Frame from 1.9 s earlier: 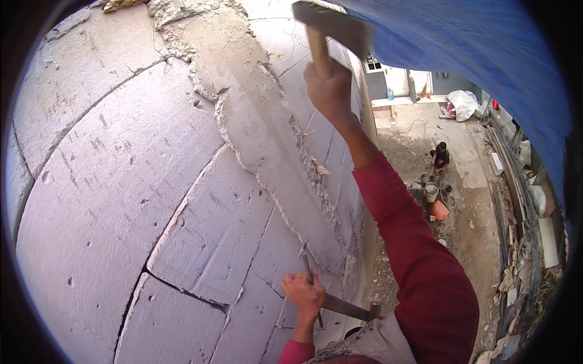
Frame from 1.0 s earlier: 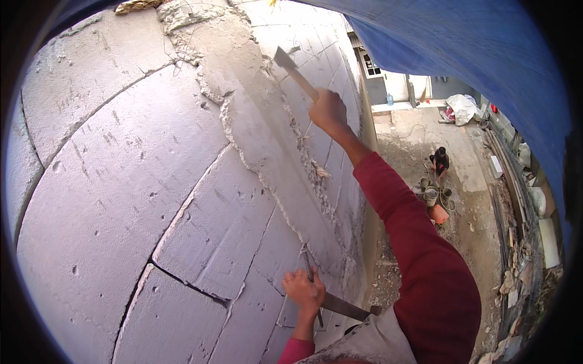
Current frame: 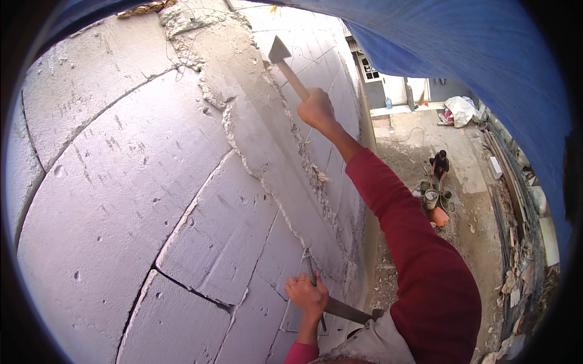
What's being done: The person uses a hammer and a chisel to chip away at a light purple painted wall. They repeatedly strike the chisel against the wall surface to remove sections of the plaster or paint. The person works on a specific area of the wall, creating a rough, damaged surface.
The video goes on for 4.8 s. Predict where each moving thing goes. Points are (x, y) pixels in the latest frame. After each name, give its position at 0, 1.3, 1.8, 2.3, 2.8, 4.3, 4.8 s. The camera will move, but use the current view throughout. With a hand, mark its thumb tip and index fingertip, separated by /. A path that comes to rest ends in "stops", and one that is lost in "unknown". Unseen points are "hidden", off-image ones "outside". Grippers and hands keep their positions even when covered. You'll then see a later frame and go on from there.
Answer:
wooden-handled hatchet hammer: (289, 73) (277, 60) (274, 50) (291, 95) (303, 115) (321, 136) (320, 133)
right hand: (302, 101)/(305, 99) (294, 81)/(297, 81) (287, 75)/(290, 74) (305, 117)/(313, 116) (310, 131)/(316, 132) (319, 162)/(321, 159) (314, 161)/(316, 160)

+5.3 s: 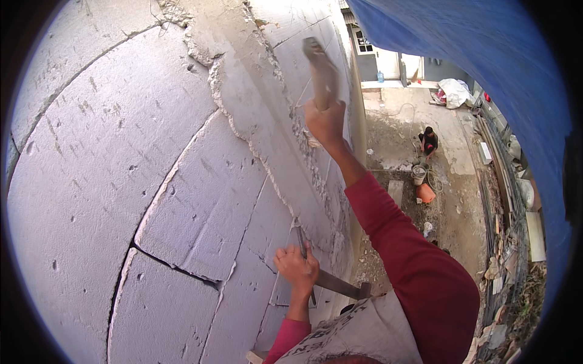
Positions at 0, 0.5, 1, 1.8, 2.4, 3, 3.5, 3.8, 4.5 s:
wooden-handled hatchet hammer: (322, 80) (332, 102) (338, 122) (313, 84) (337, 84) (306, 100) (336, 228) (318, 256) (328, 264)
right hand: (308, 106)/(310, 105) (302, 118)/(312, 123) (301, 117)/(306, 119) (306, 111)/(309, 114) (307, 104)/(314, 101) (310, 131)/(314, 132) (331, 240)/(336, 244) (313, 265)/(313, 264) (316, 276)/(314, 274)

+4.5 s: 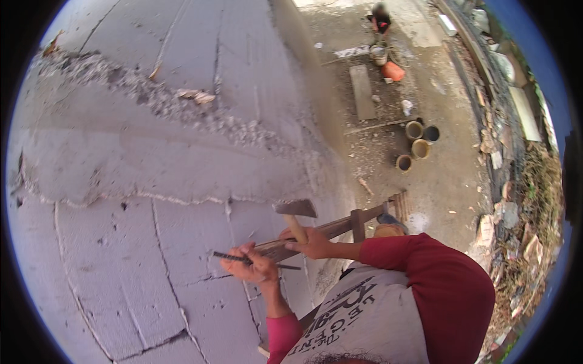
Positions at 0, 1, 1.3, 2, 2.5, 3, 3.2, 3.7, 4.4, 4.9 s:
wooden-handled hatchet hammer: (294, 223) (301, 224) (302, 223) (303, 221) (305, 220) (293, 252) (276, 275) (266, 288) (272, 287) (271, 290)
metal rod chisel: (255, 262) (256, 260) (256, 262) (308, 294) hidden hidden hidden hidden hidden (356, 267)
left hand: (242, 245)/(252, 246) (243, 245)/(255, 246) (243, 248)/(252, 242) (317, 280)/(314, 279) (332, 269)/(331, 272) (335, 259)/(335, 261) (342, 264)/(341, 266) (349, 265)/(349, 267) (355, 261)/(359, 265) (358, 258)/(362, 265)
right hand: (286, 244)/(285, 239) (290, 242)/(288, 236) (290, 241)/(288, 235) (291, 239)/(290, 233) (294, 238)/(293, 232) (298, 245)/(289, 234) (278, 258)/(259, 242) (254, 271)/(243, 261) (257, 270)/(246, 260) (253, 261)/(246, 262)

